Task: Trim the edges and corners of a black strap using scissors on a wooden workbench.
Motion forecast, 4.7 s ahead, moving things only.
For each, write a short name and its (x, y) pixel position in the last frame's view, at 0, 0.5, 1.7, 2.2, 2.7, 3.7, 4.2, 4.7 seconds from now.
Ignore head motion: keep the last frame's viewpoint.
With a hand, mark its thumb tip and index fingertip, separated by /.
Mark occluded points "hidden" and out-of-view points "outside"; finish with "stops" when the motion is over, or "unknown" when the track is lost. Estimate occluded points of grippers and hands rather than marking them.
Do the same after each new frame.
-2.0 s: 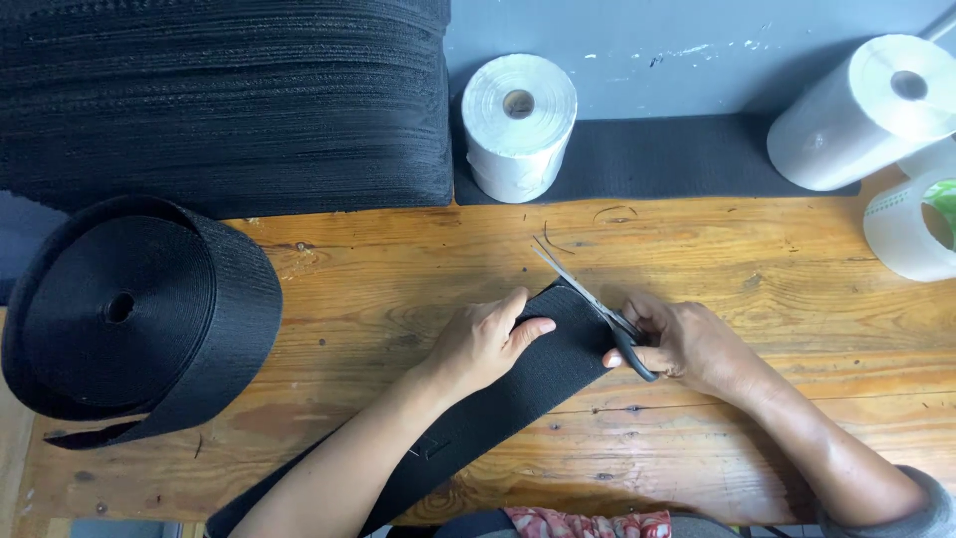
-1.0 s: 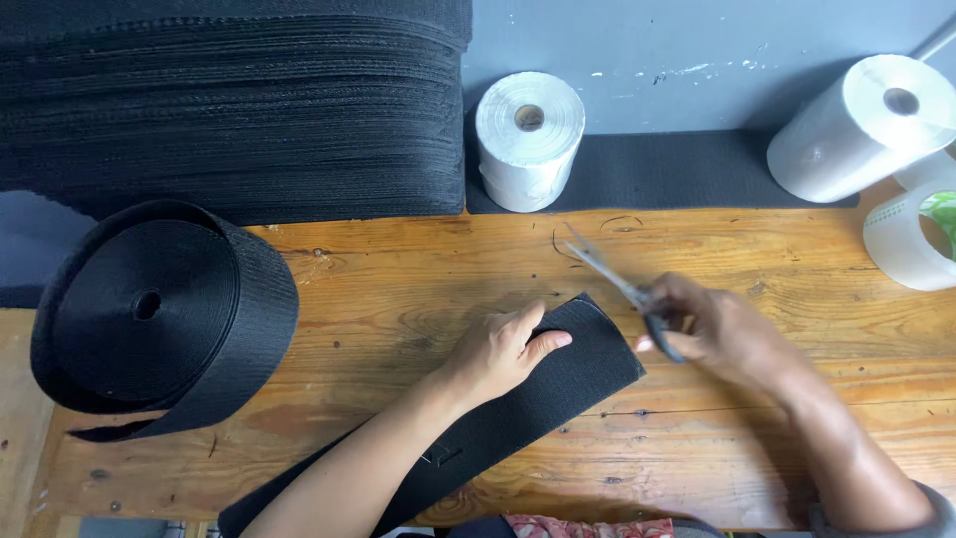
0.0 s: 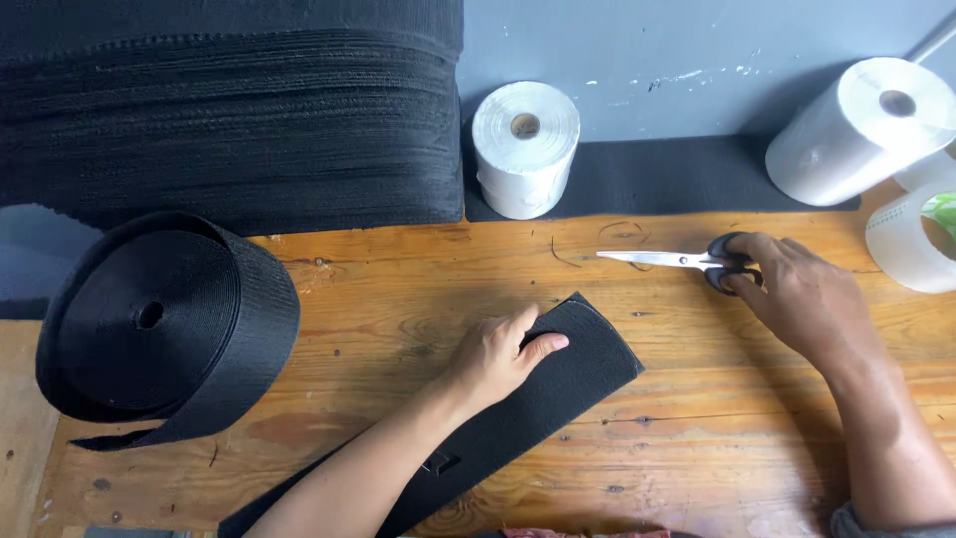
black-handled scissors: (692, 262) (706, 249) (722, 288) stops
left hand: (561, 340)/(527, 337) (560, 341)/(534, 306) (558, 337)/(525, 334) (563, 335)/(529, 341) (552, 321)/(527, 342) (545, 323)/(520, 338) (554, 322)/(529, 338) (556, 320)/(532, 339)
right hand: (731, 281)/(734, 252) (739, 282)/(754, 251) (765, 320)/(763, 308) (609, 356)/(621, 373) (614, 355)/(639, 387) (623, 373)/(626, 396) (616, 365)/(620, 370) (616, 355)/(622, 366)

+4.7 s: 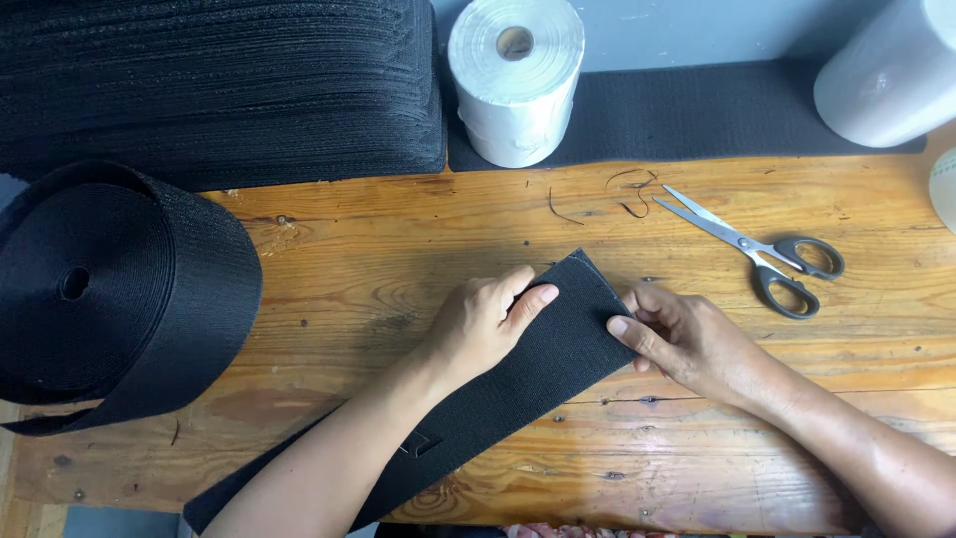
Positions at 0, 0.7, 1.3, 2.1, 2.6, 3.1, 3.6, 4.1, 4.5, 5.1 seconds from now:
black strap with embossed logo: (418, 433) (423, 434) (420, 432) (420, 434) (418, 436) (418, 436) (419, 437) (419, 439) (416, 435) (439, 408)
left hand: (550, 287)/(523, 309) (546, 285)/(517, 310) (547, 286)/(524, 300) (553, 288)/(534, 292) (543, 291)/(517, 315) (544, 288)/(512, 321) (544, 293)/(511, 317) (548, 298)/(512, 322) (548, 297)/(520, 318) (504, 333)/(508, 298)
right hand: (620, 327)/(627, 339) (651, 285)/(631, 325) (626, 323)/(627, 338) (609, 296)/(621, 320) (610, 292)/(626, 327) (609, 295)/(624, 331) (614, 275)/(622, 321) (577, 295)/(611, 332) (586, 287)/(617, 324) (642, 294)/(690, 337)

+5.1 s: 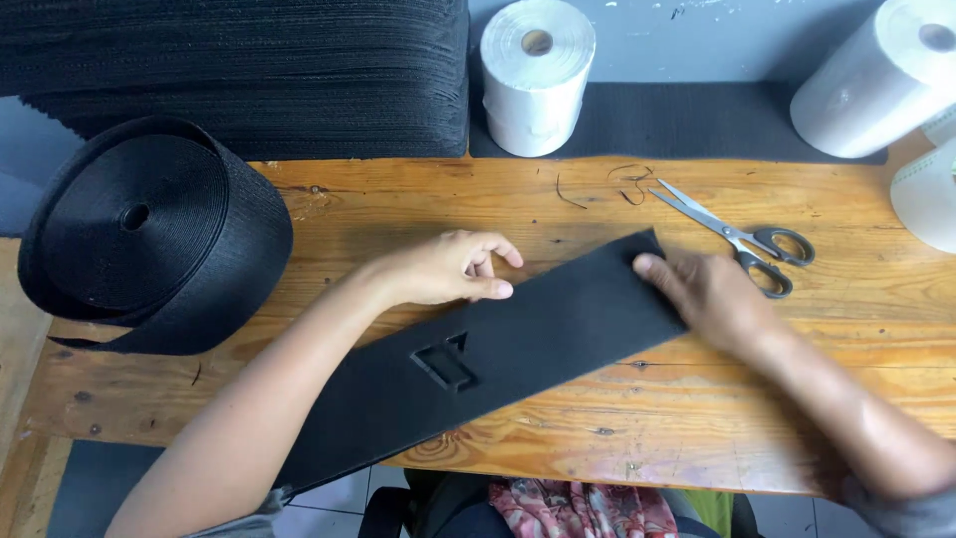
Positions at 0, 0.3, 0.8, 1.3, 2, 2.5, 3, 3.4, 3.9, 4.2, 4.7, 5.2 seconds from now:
black strap with embossed logo: (445, 365) (432, 350) (506, 260) (514, 261) (499, 271) (528, 265) (582, 247) (582, 250) (592, 250) (593, 266) (596, 252) (588, 232)
left hand: (511, 290)/(515, 265) (556, 223)/(562, 206) (394, 204)/(416, 194) (442, 332)/(454, 223) (421, 341)/(433, 237) (419, 290)/(416, 222) (385, 283)/(365, 211) (385, 281)/(371, 229) (392, 268)/(385, 232) (392, 281)/(378, 249) (391, 255)/(381, 223) (363, 216)/(349, 209)
right hand: (635, 265)/(676, 309) (607, 261)/(649, 294) (706, 214)/(723, 239) (715, 214)/(755, 249) (698, 225)/(739, 253) (737, 213)/(770, 254) (800, 199)/(835, 243) (803, 200)/(815, 238) (823, 192)/(819, 221) (815, 212)/(807, 235) (830, 206)/(834, 239) (819, 227)/(800, 205)

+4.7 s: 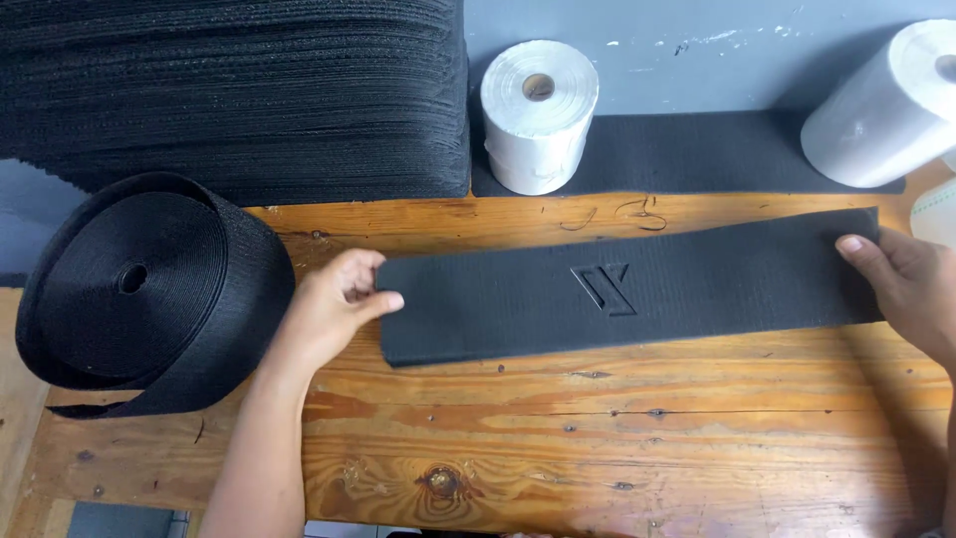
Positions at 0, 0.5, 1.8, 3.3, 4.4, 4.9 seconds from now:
black strap with embossed logo: (609, 291) (600, 272) (603, 268) (564, 283) (567, 301) (603, 278)
left hand: (399, 302)/(388, 268) (369, 264)/(355, 257) (361, 250)/(361, 242) (340, 254)/(340, 259) (335, 287)/(334, 287) (361, 263)/(361, 263)
right hand: (851, 238)/(856, 271) (840, 260)/(818, 235) (836, 248)/(827, 238) (806, 262)/(821, 293) (808, 270)/(826, 295) (854, 247)/(875, 267)

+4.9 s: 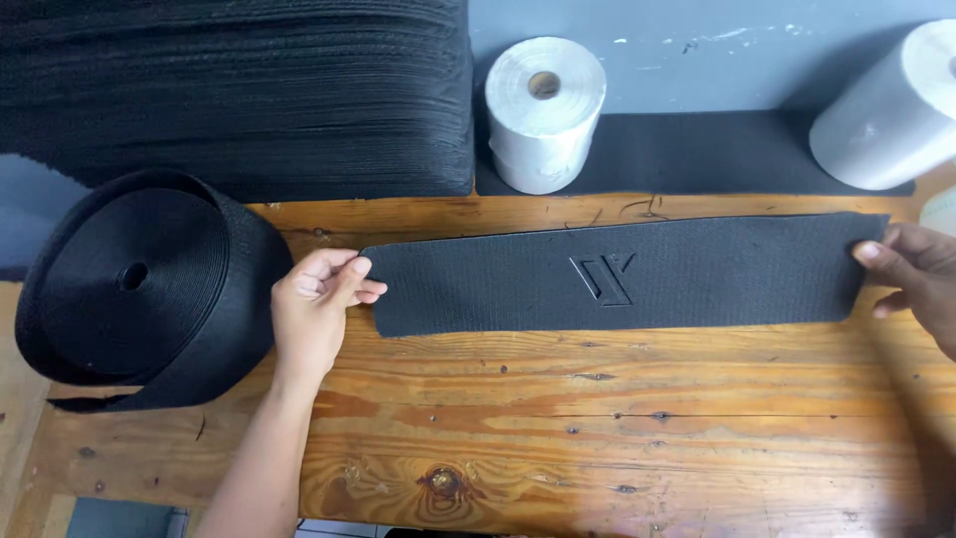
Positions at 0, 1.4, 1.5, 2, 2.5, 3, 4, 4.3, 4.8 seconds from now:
black strap with embossed logo: (608, 278) (534, 334) (516, 345) (442, 396) stops
left hand: (364, 261)/(364, 261) (417, 326)/(397, 272) (480, 340)/(470, 283) (594, 288)/(572, 294) (566, 286)/(528, 302) (567, 284)/(533, 303) (565, 281)/(529, 304) stops
right hand: (863, 249)/(884, 270) (764, 288)/(802, 317) (743, 295)/(782, 324) (634, 306)/(639, 318) (638, 298)/(634, 336) (634, 346)/(647, 371) (627, 266)/(618, 245) (627, 238)/(611, 217) (688, 267)/(668, 239)

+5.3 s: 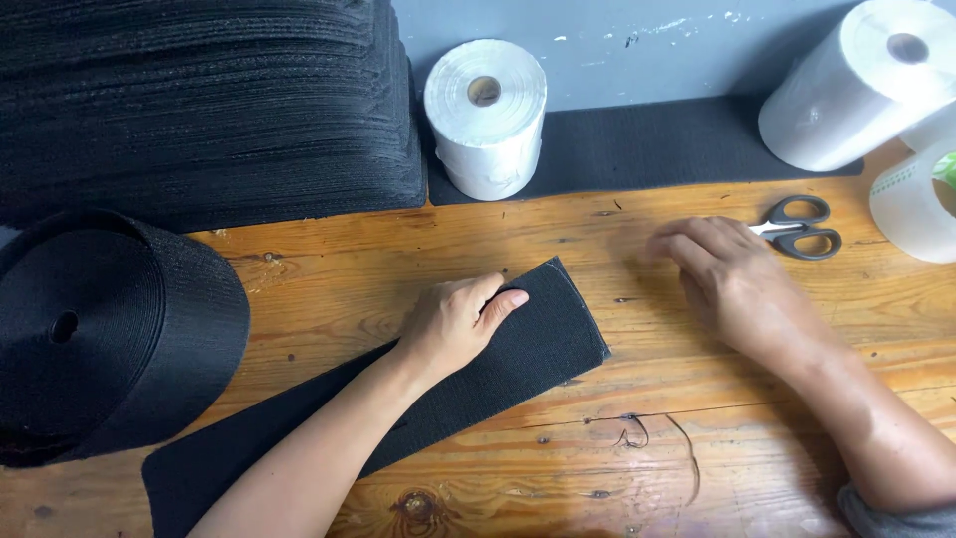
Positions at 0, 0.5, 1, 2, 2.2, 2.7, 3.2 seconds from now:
black-handled scissors: (762, 230) (762, 230) (762, 230) (762, 230) (755, 229) (690, 250) (673, 257)
left hand: (519, 298)/(485, 309) (522, 291)/(484, 314) (518, 296)/(486, 307) (502, 282)/(466, 301) (500, 280)/(466, 298) stops
right hand: (688, 269)/(651, 258) (659, 244)/(620, 227) (694, 270)/(679, 265) (737, 261)/(720, 236) (825, 235)/(794, 203) (747, 272)/(738, 244) (702, 296)/(693, 296)

